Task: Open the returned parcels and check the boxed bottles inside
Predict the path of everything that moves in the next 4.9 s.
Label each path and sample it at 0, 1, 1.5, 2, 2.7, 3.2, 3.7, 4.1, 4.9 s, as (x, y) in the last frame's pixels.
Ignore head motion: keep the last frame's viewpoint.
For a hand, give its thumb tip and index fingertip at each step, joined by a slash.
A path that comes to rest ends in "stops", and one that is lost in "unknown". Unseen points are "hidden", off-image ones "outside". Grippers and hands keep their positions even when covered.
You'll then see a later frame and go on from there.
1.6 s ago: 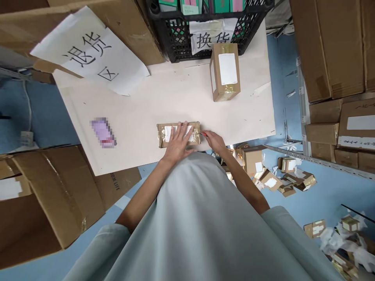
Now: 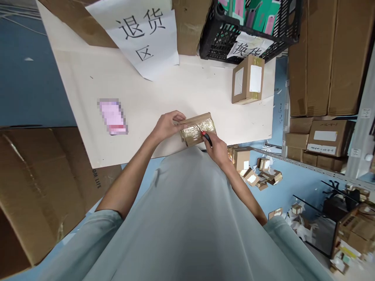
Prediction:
small taped cardboard parcel: (197, 130) (195, 132) (198, 132) (197, 134) (200, 129) (200, 129) (200, 130) (195, 129) (181, 135)
red and black utility knife: (206, 136) (174, 146) (188, 148) (218, 142) (259, 134) (252, 125) (255, 128) (258, 131) (249, 134)
left hand: (192, 126)/(185, 120) (186, 129)/(182, 123) (190, 129)/(186, 123) (191, 129)/(185, 124) (214, 131)/(217, 128) (215, 133)/(216, 129) (215, 132)/(215, 128) (206, 132)/(207, 125) (166, 147)/(168, 136)
right hand: (204, 138)/(202, 133) (187, 154)/(185, 139) (187, 147)/(187, 133) unknown

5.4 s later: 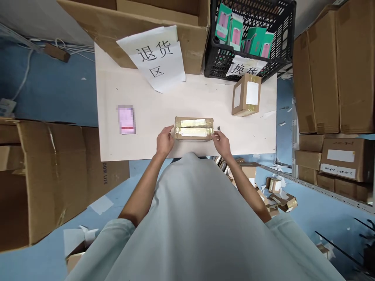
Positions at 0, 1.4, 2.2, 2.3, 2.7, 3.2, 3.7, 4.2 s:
left hand: (173, 134)/(177, 125) (186, 139)/(188, 141) (186, 138)/(186, 138) (181, 137)/(182, 136) (178, 140)/(178, 134) (185, 139)/(183, 132) (190, 131)/(193, 129) (188, 133)/(191, 134)
right hand: (214, 135)/(213, 131) (207, 112)/(207, 114) (202, 137)/(201, 135) (205, 135)/(205, 134) (208, 144)/(209, 132) (205, 139)/(204, 130) (198, 132)/(196, 128) (201, 132)/(196, 130)

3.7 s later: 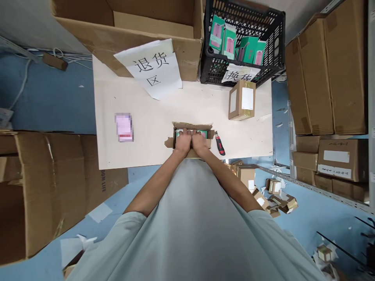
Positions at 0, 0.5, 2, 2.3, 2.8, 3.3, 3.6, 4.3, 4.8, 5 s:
crumpled white packing wrap: (192, 136) (190, 136) (194, 112) stops
green and pink bottle box: (192, 137) (192, 137) (191, 135) (192, 136) (192, 138) (192, 137) (192, 138) (199, 122) (194, 123) (181, 128)
left hand: (187, 137)/(190, 134) (185, 140)/(188, 140) (190, 140)/(193, 133) (195, 142)/(193, 133) (192, 142)/(192, 133) (191, 142)/(194, 133) (191, 142)/(194, 136) (201, 128)/(192, 115) (189, 116)/(177, 101) (168, 122)/(168, 106)
right hand: (195, 138)/(193, 134) (198, 139)/(193, 136) (200, 142)/(199, 143) (203, 146)/(202, 140) (204, 144)/(202, 139) (205, 143)/(201, 139) (206, 143)/(202, 139) (200, 144)/(209, 125) (198, 141)/(212, 121) (194, 143)/(207, 115)

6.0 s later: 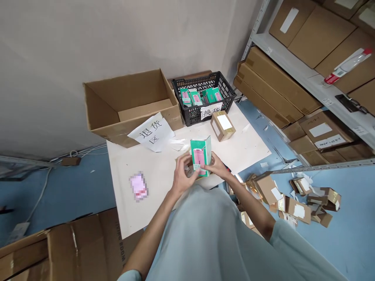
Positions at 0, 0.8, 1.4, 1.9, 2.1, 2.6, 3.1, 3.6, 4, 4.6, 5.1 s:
green and pink bottle box: (200, 158) (254, 147) (272, 144) (265, 143) (265, 143) (257, 145) (246, 146) (237, 150) (267, 144) stops
light blue bottle: hidden hidden hidden hidden hidden hidden (221, 138) (219, 138) (226, 142) (231, 144) (227, 141)
left hand: (198, 168)/(192, 155) (218, 137)/(214, 129) (223, 141)/(224, 144) (218, 146)/(225, 141) (219, 146)/(224, 137) (223, 159)/(221, 155) (216, 133)/(211, 127) (214, 129)/(205, 125) (219, 132)/(214, 127) (225, 131)/(220, 128) (220, 131)/(212, 129)
right hand: (200, 167)/(202, 154) (235, 167)/(223, 153) (239, 163)/(226, 151) (237, 159)/(225, 148) (238, 159)/(225, 148) (239, 162)/(224, 152) (237, 156)/(227, 145) (235, 157)/(236, 146) (229, 153)/(230, 141) (239, 145)/(228, 151) (236, 152)/(232, 140)

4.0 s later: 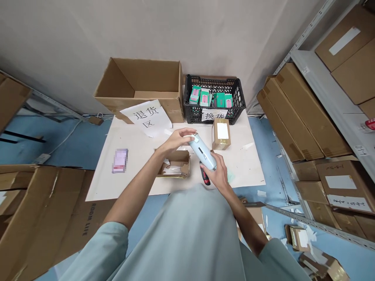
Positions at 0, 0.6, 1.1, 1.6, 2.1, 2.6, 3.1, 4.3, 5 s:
green and pink bottle box: (229, 175) (229, 175) (229, 175) (229, 175) (229, 175) (229, 175) (229, 175) (218, 164) (216, 164)
light blue bottle: (203, 152) (204, 156) (202, 152) (207, 155) (206, 156) (205, 151) (205, 153) (192, 151) (198, 148)
left hand: (196, 139)/(197, 132) (195, 139)/(198, 135) (194, 138)/(192, 133) (198, 137)/(199, 136) (196, 140)/(199, 136) (201, 139)/(196, 135) (201, 138)/(196, 135) (184, 142)/(179, 137) (198, 144)/(192, 136)
right hand: (203, 165)/(210, 152) (213, 160)/(202, 163) (206, 168)/(212, 153) (208, 168)/(214, 156) (215, 163)/(203, 167) (203, 169)/(217, 152) (206, 168)/(213, 154) (220, 174)/(224, 167) (213, 175)/(217, 164)

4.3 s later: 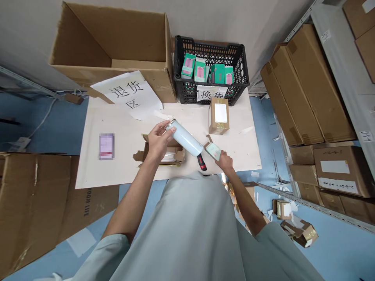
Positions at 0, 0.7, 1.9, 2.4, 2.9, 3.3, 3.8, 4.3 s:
green and pink bottle box: (214, 151) (212, 153) (207, 157) (204, 161) (188, 157) (172, 163) (135, 165) (99, 164)
light blue bottle: (186, 138) (192, 135) (202, 146) hidden hidden hidden hidden hidden
left hand: (175, 128)/(169, 122) (192, 131)/(184, 120) (209, 145)/(209, 141) (192, 137)/(193, 141) (185, 141)/(179, 138) (171, 127)/(175, 128) (157, 147)/(167, 143) (136, 146)/(149, 147)
right hand: (216, 160)/(221, 152) (209, 163)/(214, 151) (201, 159)/(209, 142) (201, 163)/(206, 145) (192, 169)/(196, 150) (186, 173)/(188, 154) (174, 171)/(181, 151) (162, 167)/(172, 149)

